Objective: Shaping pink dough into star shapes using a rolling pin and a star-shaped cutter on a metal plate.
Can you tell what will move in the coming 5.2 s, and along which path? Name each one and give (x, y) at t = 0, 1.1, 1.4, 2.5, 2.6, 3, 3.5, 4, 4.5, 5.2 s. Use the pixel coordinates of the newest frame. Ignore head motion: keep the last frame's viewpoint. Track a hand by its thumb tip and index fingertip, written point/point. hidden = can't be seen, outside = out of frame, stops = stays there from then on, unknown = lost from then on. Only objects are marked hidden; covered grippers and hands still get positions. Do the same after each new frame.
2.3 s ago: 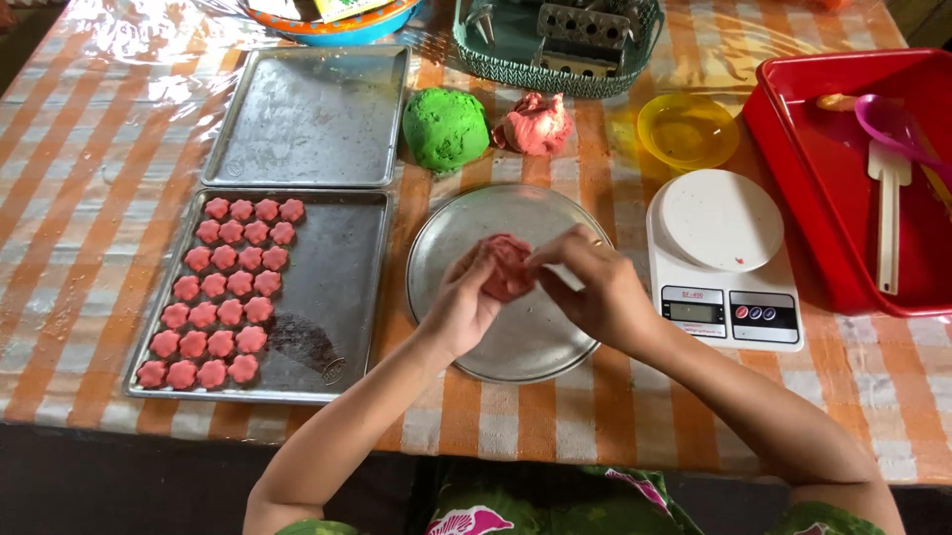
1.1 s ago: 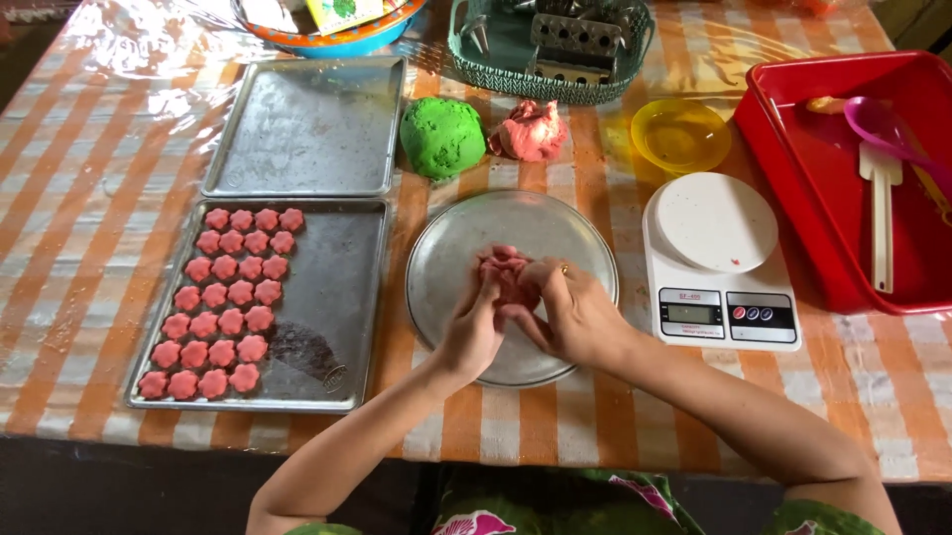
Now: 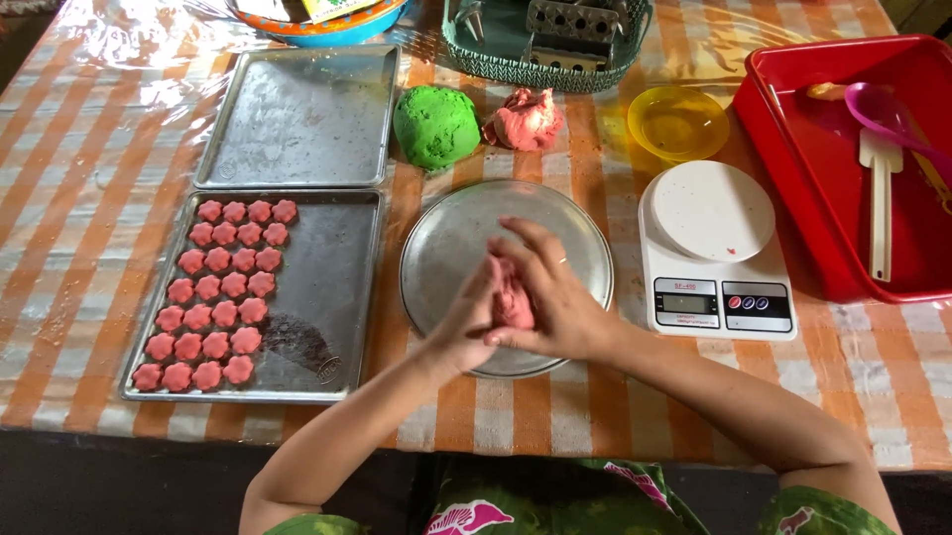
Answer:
small pink dough ball: (513, 297) (531, 295) (538, 318) (534, 297) (531, 283) (530, 302) (517, 292) (531, 269) (519, 256) (528, 334)
left hand: (498, 249)/(542, 256) (561, 308)/(535, 323) (546, 342)/(506, 328) (543, 320)/(543, 316) (537, 298)/(544, 296) (540, 319)/(543, 317) (504, 288)/(508, 316) (518, 277)/(527, 251) (481, 247)/(511, 228) (527, 303)/(529, 322)
right hand: (483, 344)/(491, 243) (542, 242)/(558, 287) (527, 242)/(528, 310) (555, 239)/(532, 227) (552, 256)/(535, 228) (502, 333)/(515, 277) (511, 301)/(512, 270) (524, 283)/(523, 230) (525, 261)/(537, 236) (531, 338)/(496, 218)

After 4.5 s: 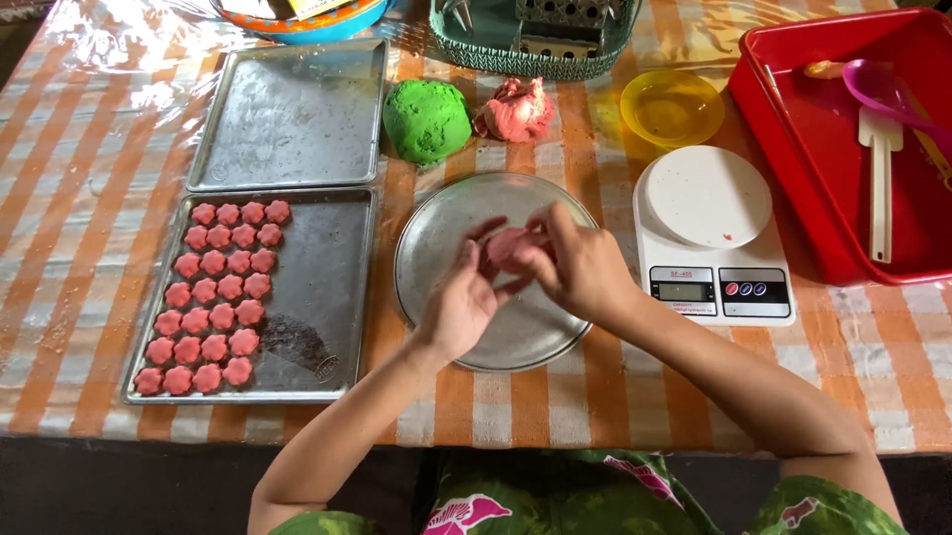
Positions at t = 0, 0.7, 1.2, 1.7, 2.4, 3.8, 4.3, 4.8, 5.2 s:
small pink dough ball: (513, 250) (524, 327) (499, 297) (496, 264) (533, 268) (484, 287) (493, 234) (522, 227) (516, 273)
left hand: (475, 242)/(505, 221) (522, 296)/(525, 316) (492, 271)/(512, 272) (467, 240)/(495, 210) (485, 352)/(439, 286) (477, 347)/(437, 281) stops
right hand: (519, 255)/(530, 228) (525, 332)/(488, 212) (532, 253)/(515, 202) (517, 260)/(491, 217) (524, 258)/(502, 191) (449, 300)/(393, 221) (429, 202)/(433, 148) (478, 195)/(477, 138) (484, 284)/(475, 234)

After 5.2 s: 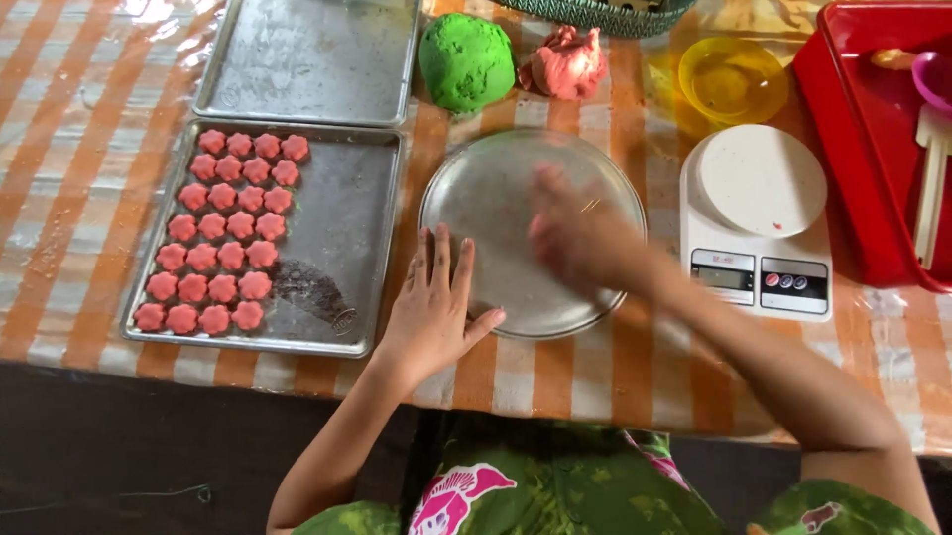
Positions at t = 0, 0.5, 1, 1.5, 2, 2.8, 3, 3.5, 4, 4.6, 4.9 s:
small pink dough ball: (552, 238) (543, 226) (535, 215) (527, 204) (564, 197) hidden hidden hidden hidden (564, 222) (540, 217)
left hand: (505, 312)/(468, 244) (505, 312)/(469, 237) (502, 311)/(467, 241) (503, 311)/(469, 243) (507, 317)/(475, 241) (504, 314)/(472, 244) (506, 311)/(476, 242) (504, 314)/(472, 243) (510, 317)/(476, 247) (552, 216)/(561, 181) (515, 193)/(538, 189)
right hand: (518, 246)/(512, 192) (445, 289)/(430, 216) (431, 233)/(431, 175) (461, 171)/(454, 128) (503, 148)/(501, 101) (422, 233)/(419, 167) (481, 264)/(466, 191) (461, 278)/(427, 209) (494, 184)/(495, 163) (548, 244)/(551, 188) (556, 241)/(554, 205)

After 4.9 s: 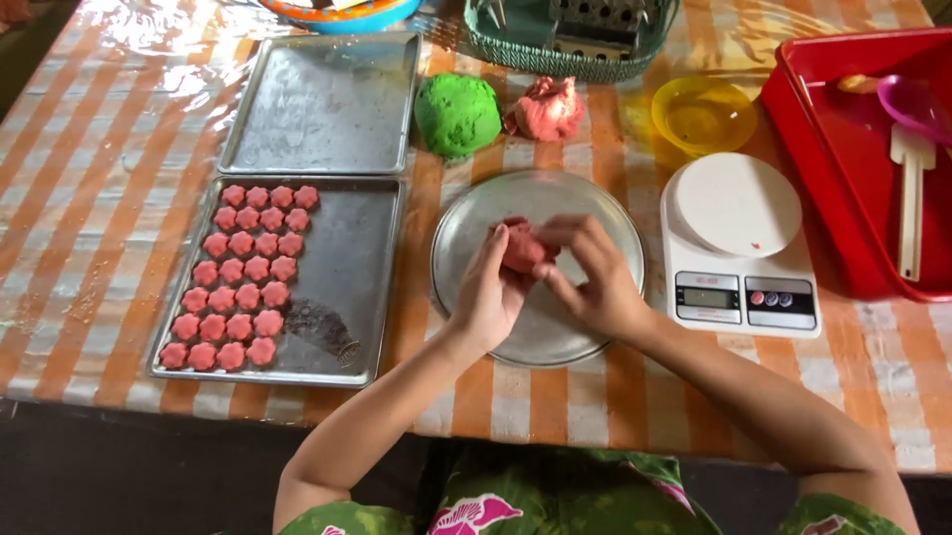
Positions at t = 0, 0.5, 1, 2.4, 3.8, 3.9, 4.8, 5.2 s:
small pink dough ball: (524, 248) (535, 281) (521, 260) (509, 266) (522, 277) (529, 277) hidden hidden
left hand: (501, 227)/(522, 223) (559, 273)/(566, 281) (495, 227)/(524, 239) (487, 225)/(504, 244) (499, 228)/(531, 195) (498, 233)/(546, 216) (540, 272)/(555, 287) (514, 229)/(550, 234)
right hand: (537, 268)/(534, 236) (540, 287)/(544, 284) (536, 255)/(526, 229) (518, 285)/(518, 258) (492, 315)/(508, 230) (511, 303)/(516, 232) (538, 271)/(516, 234) (482, 339)/(481, 263)

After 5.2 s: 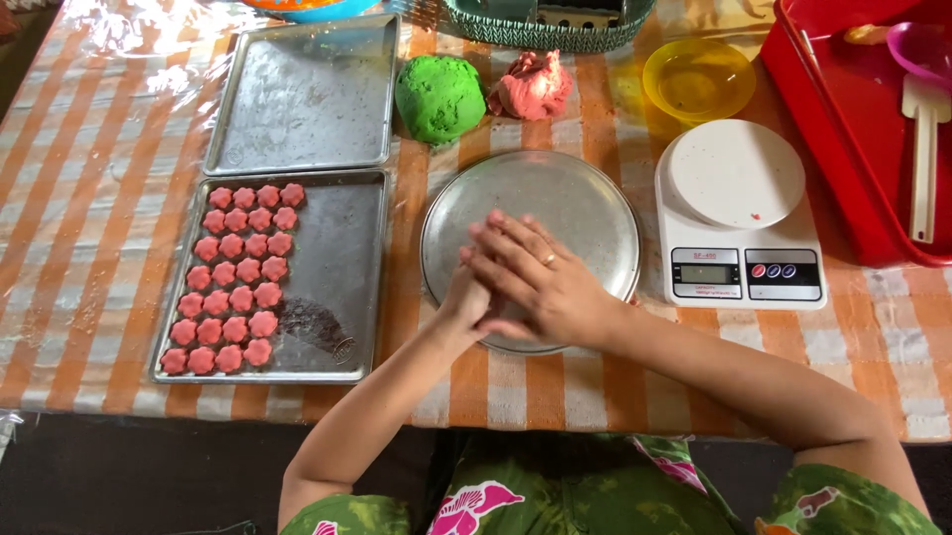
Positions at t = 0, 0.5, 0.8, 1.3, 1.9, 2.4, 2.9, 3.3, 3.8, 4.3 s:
small pink dough ball: hidden (536, 252) (546, 241) (528, 215) (519, 261) (500, 259) (520, 276) (511, 268) (499, 271) (516, 279)
left hand: (499, 218)/(538, 221) (501, 246)/(550, 225) (549, 258)/(554, 222) (512, 232)/(507, 213) (505, 233)/(531, 239) (499, 231)/(498, 238) (569, 309)/(553, 248) (547, 290)/(547, 253) (508, 239)/(523, 241) (536, 274)/(553, 244)
right hand: (471, 334)/(464, 256) (530, 266)/(512, 211) (545, 240)/(538, 224) (520, 262)/(534, 166) (522, 290)/(531, 239) (511, 276)/(514, 257) (529, 304)/(503, 252) (518, 281)/(515, 267) (500, 313)/(478, 232) (507, 340)/(478, 244)

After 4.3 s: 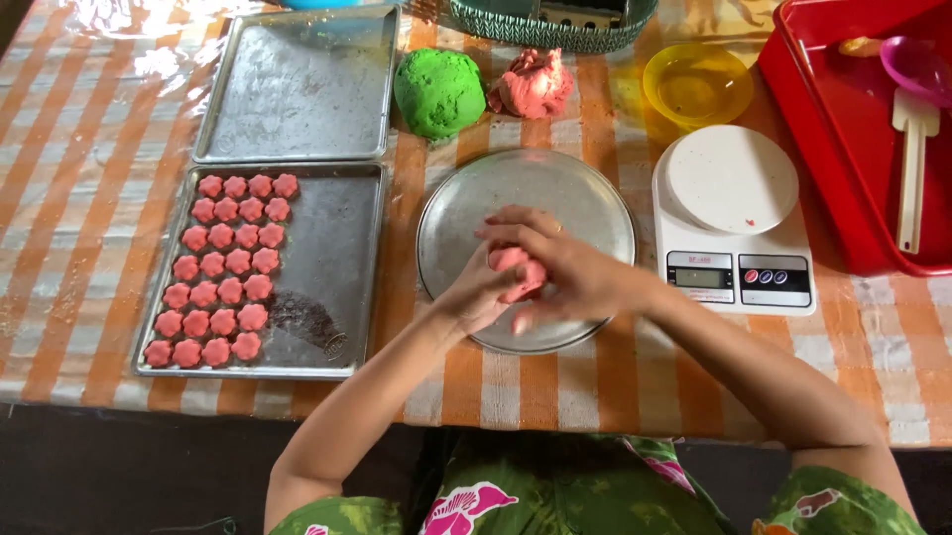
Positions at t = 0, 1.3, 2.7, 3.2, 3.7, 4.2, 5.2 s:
small pink dough ball: (518, 273) (540, 278) (545, 285) (532, 284) (528, 290) (539, 255) (505, 245)
left hand: (537, 269)/(554, 240) (545, 254)/(563, 218) (530, 252)/(567, 258) (524, 248)/(549, 262) (537, 295)/(539, 209) (587, 305)/(552, 214) (488, 218)/(514, 206)
right hand: (508, 335)/(480, 237) (528, 233)/(514, 210) (532, 232)/(547, 165) (535, 268)/(534, 199) (503, 262)/(498, 293) (536, 199)/(507, 222) (516, 254)/(510, 217)

